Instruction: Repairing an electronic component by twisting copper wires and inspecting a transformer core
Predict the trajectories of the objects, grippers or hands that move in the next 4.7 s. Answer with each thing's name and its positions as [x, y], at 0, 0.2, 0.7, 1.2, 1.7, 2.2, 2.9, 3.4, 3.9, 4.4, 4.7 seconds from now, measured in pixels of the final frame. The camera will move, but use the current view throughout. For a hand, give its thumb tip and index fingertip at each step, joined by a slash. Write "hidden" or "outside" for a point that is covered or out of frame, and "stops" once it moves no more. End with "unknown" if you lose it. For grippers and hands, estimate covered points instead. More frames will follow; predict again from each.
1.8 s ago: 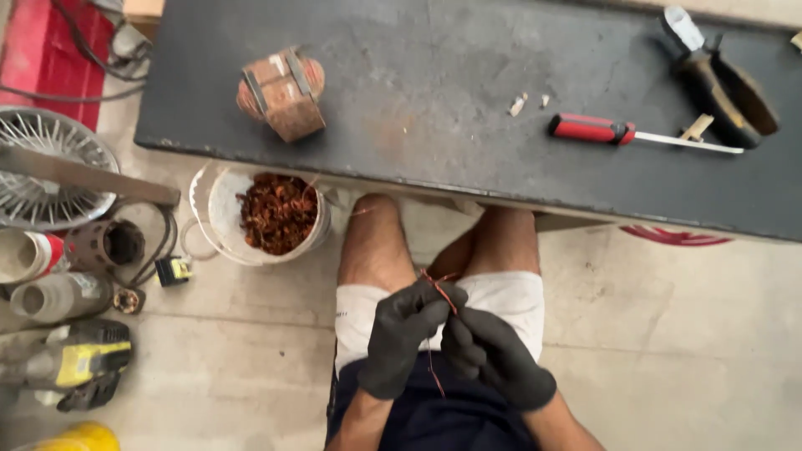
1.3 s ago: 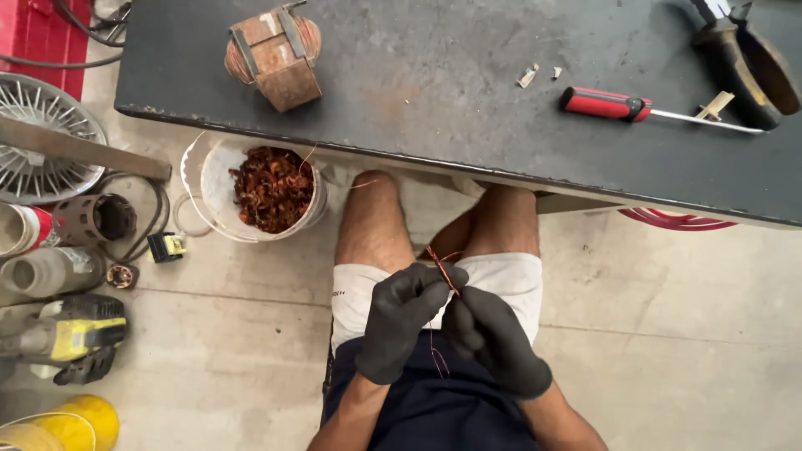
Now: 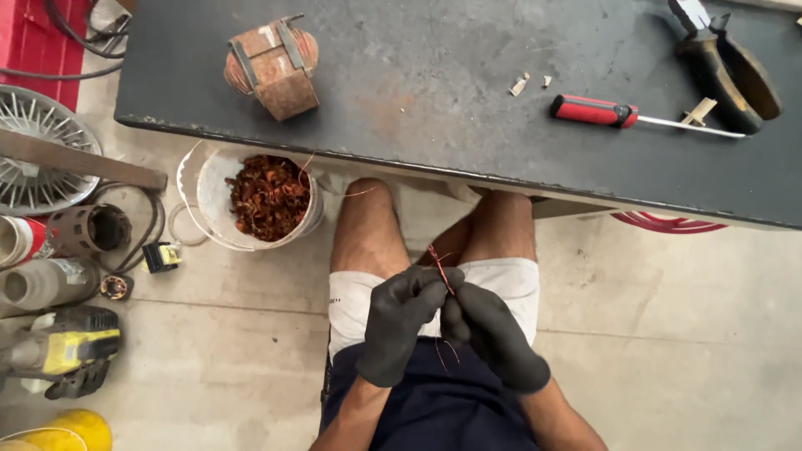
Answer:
twisted copper wire bundle: [444, 274] [444, 278] [443, 290] [441, 361] [477, 426] outside outside outside outside outside outside
left hand: [442, 292]/[458, 278] [440, 290]/[451, 276] [442, 311]/[460, 298] [451, 400]/[462, 391] outside outside outside outside outside outside outside
right hand: [465, 288]/[455, 319] [452, 309]/[454, 297] [462, 306]/[446, 327] [472, 373]/[489, 413] [489, 426]/[485, 425] [530, 448]/[485, 422] outside outside outside outside outside

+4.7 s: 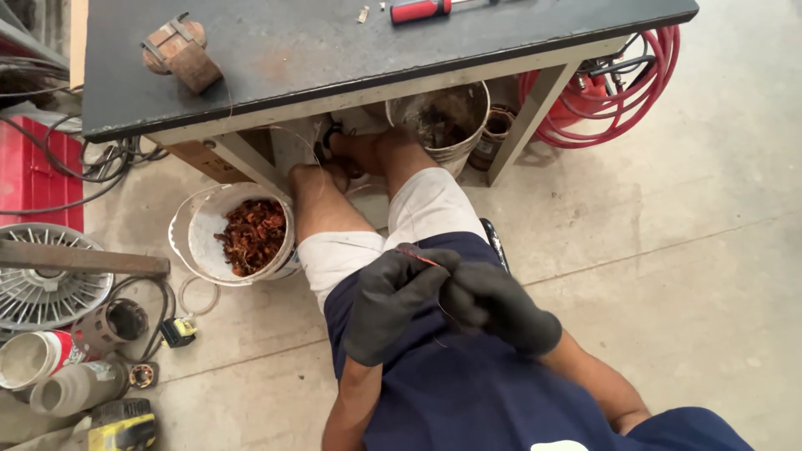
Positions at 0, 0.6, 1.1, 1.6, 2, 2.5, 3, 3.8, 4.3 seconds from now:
twisted copper wire bundle: [426, 261] [421, 254] [414, 253] [420, 255] [415, 262] [427, 261] [426, 258] [434, 258] [455, 266]
left hand: [444, 274]/[446, 268] [444, 270]/[449, 276] [434, 268]/[432, 285] [436, 270]/[433, 279] [438, 268]/[431, 296] [448, 275]/[431, 305] [438, 270]/[434, 284] [445, 262]/[438, 257] [445, 253]/[435, 266]
right hand: [462, 269]/[462, 314] [451, 272]/[427, 267] [431, 283]/[437, 281] [445, 264]/[439, 275] [446, 260]/[430, 294] [450, 257]/[419, 260] [439, 282]/[448, 268] [438, 278]/[440, 232] [468, 264]/[464, 253]

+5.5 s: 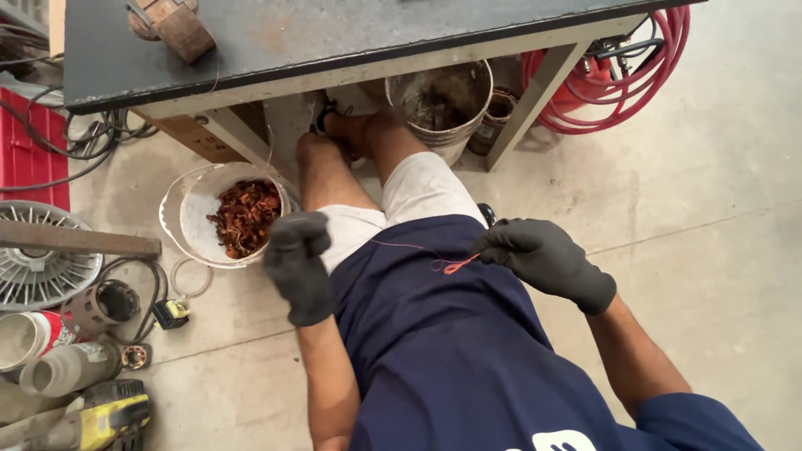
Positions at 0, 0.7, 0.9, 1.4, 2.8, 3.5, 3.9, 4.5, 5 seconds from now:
twisted copper wire bundle: [466, 262] [465, 272] [465, 274] [459, 280] [453, 300] [452, 237] [467, 213] [463, 211] [459, 233]
left hand: [289, 223]/[321, 220] [173, 257]/[202, 263] [208, 224]/[184, 219] [430, 290]/[431, 259] [418, 261]/[423, 258] [437, 280]/[425, 279] [425, 277]/[441, 272] [441, 281]/[455, 267] [442, 276]/[456, 266]
right hand: [482, 260]/[479, 251] [486, 270]/[482, 261] [485, 277]/[480, 264] [477, 287]/[478, 285] [487, 285]/[474, 277] [482, 246]/[473, 231] [483, 229]/[484, 213] [482, 220]/[480, 208] [485, 229]/[481, 224]

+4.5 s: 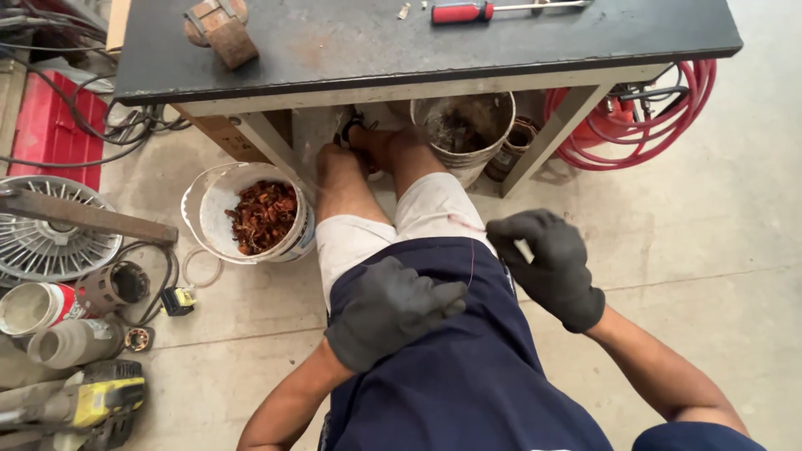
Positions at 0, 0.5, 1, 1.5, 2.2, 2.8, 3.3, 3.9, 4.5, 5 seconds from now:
twisted copper wire bundle: [474, 227] [468, 248] [457, 247] [459, 236] [451, 244] [521, 197] [613, 167] [526, 200] [478, 237] [454, 254]
left hand: [446, 293]/[460, 281] [447, 288]/[462, 280] [443, 316]/[437, 298] [434, 311]/[443, 297] [441, 293]/[442, 282] [391, 280]/[396, 252] [368, 271]/[379, 269] [445, 301]/[412, 221] [484, 254]/[437, 191] [450, 259]/[449, 253]
right hand: [491, 237]/[490, 226] [493, 247]/[490, 242] [474, 248]/[476, 246] [473, 239]/[478, 235] [464, 260]/[467, 246] [522, 209]/[523, 203] [613, 186]/[617, 176] [531, 221]/[531, 207] [483, 246]/[488, 232] [485, 255]/[473, 249]

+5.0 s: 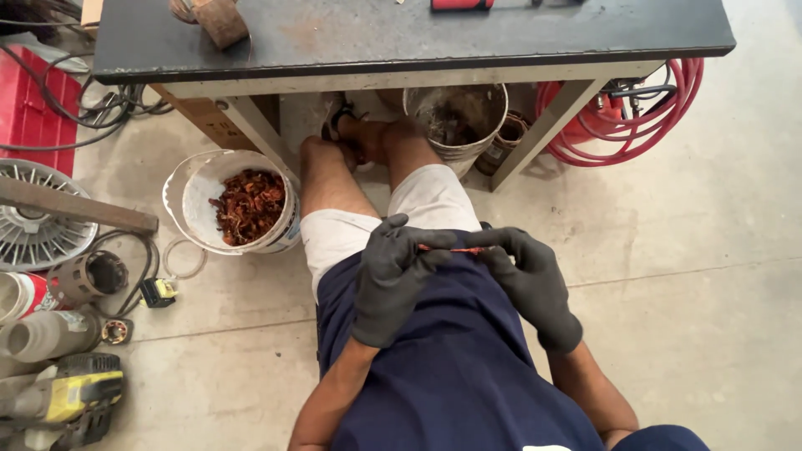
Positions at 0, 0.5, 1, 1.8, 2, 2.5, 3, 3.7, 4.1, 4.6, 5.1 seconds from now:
twisted copper wire bundle: [454, 249] [446, 247] [452, 256] [452, 252] [467, 254] [438, 238] [427, 240] [434, 247] stops
left hand: [450, 254]/[450, 249] [444, 245]/[443, 229] [443, 250]/[452, 243] [448, 252]/[451, 238] [457, 282]/[465, 234] [458, 248]/[459, 238] [454, 250]/[448, 254] [448, 258]/[447, 253] [437, 258]/[440, 250] [450, 268]/[457, 262] [448, 266]/[458, 264]
right hand: [483, 251]/[471, 245] [468, 258]/[467, 240] [476, 260]/[462, 262] [476, 255]/[467, 247] [489, 241]/[478, 233] [480, 237]/[490, 202] [440, 256]/[449, 234] [450, 274]/[454, 290] [446, 269]/[447, 262] [462, 263]/[441, 281] [458, 267]/[433, 256]

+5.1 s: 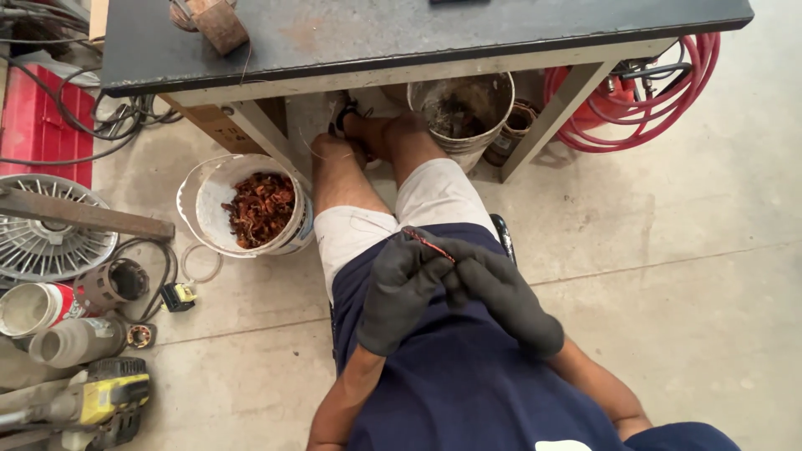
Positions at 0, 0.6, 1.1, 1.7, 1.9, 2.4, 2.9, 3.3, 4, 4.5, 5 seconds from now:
right hand: [461, 263]/[435, 254] [468, 262]/[462, 303] [466, 270]/[452, 282] [469, 261]/[463, 308] [463, 260]/[443, 249] [469, 262]/[477, 310] [455, 267]/[453, 273] [453, 262]/[455, 271] [451, 265]/[452, 245] [446, 268]/[444, 262] [465, 270]/[457, 281]

